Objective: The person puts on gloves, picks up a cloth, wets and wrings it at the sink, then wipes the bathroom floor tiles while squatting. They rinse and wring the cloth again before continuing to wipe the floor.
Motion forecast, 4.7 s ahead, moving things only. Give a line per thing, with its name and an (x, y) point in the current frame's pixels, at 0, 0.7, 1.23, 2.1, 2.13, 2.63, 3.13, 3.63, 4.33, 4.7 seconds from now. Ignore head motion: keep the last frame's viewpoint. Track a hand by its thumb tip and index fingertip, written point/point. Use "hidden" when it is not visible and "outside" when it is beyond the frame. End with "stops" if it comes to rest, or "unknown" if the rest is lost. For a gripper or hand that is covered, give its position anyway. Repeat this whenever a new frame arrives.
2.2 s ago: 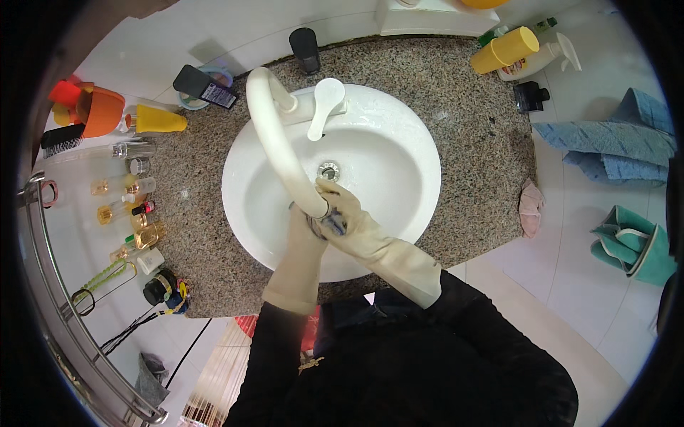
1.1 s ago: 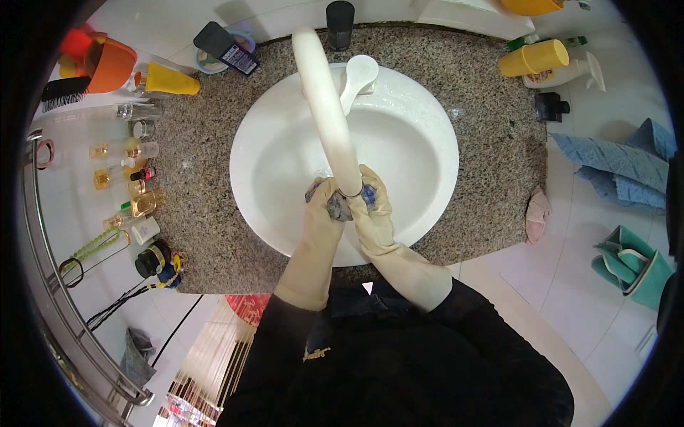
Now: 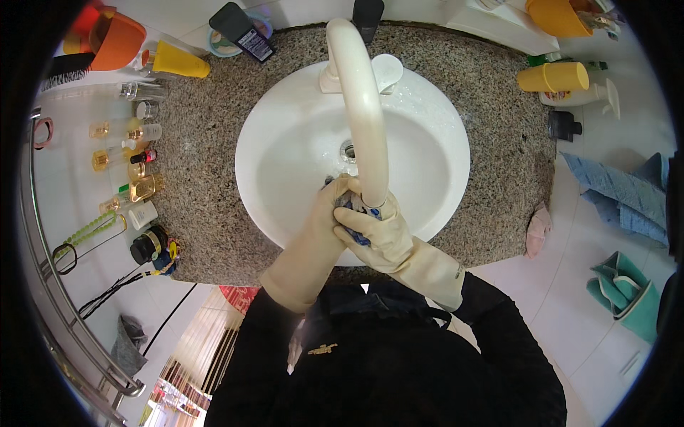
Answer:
blue checkered cloth: (354, 211) (339, 185) (341, 187) (342, 204) (339, 199) (338, 204) (318, 226) (347, 224) (307, 249) (313, 241)
left hand: (348, 177)/(364, 182) (363, 199)/(357, 163) (348, 203)/(351, 170) (359, 192)/(366, 194) (361, 194)/(369, 194) (339, 198)/(345, 179) (319, 190)/(335, 162) (311, 191)/(296, 165) (302, 165)/(300, 163) (300, 171)/(271, 129)
right hand: (340, 232)/(339, 213) (384, 178)/(369, 172) (365, 199)/(373, 169) (339, 238)/(335, 202) (341, 231)/(337, 196) (366, 209)/(369, 180) (374, 193)/(369, 189) (409, 171)/(409, 173) (382, 181)/(387, 161) (396, 179)/(398, 165)

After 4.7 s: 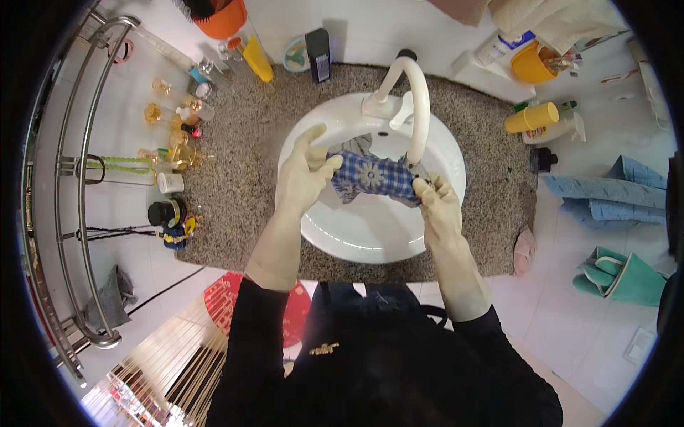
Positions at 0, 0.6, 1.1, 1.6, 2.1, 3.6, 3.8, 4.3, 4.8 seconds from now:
blue checkered cloth: (372, 176) (317, 203) (225, 301) (255, 284) (358, 232) (260, 230) stops
beige string curtain: (176, 365) (176, 365) (176, 365) (176, 365) (176, 365) (176, 365) (176, 365) (176, 365) (125, 374)
left hand: (344, 160)/(324, 127) (300, 192)/(300, 174) (206, 296)/(210, 276) (217, 282)/(220, 256) (310, 277)/(313, 251) (245, 389)/(245, 377) (220, 413)/(217, 395) (244, 404)/(239, 402) (196, 389)/(194, 394)
right hand: (412, 176)/(412, 170) (418, 202)/(415, 194) (336, 214)/(335, 198) (389, 169)/(379, 169) (320, 258)/(311, 238) (273, 295)/(278, 284) (236, 336)/(235, 321) (269, 317)/(265, 309) (206, 390)/(202, 383)

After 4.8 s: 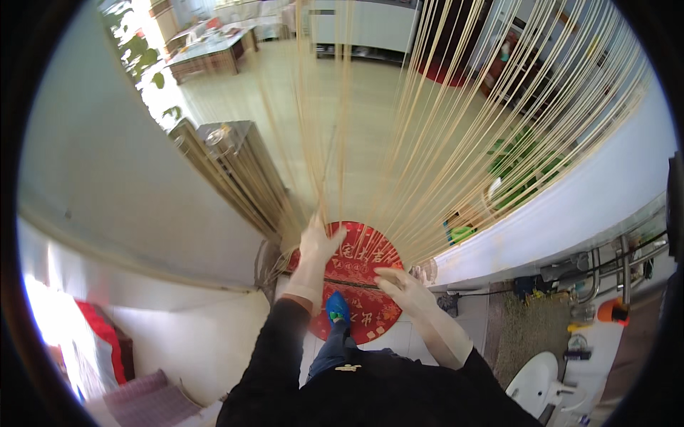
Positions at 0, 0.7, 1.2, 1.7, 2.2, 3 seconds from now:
beige string curtain: (411, 133) (477, 149) (409, 38) (358, 35) (324, 37) (296, 26)
left hand: (338, 232)/(316, 213) (330, 104)/(333, 95) (332, 60)/(361, 65) outside (320, 29)/(331, 31) (291, 20)/(294, 20)
right hand: (385, 283)/(382, 270) (439, 122)/(446, 122) (397, 149)/(396, 150) (391, 93)/(391, 96) (332, 23)/(325, 28) (302, 1)/(294, 6)

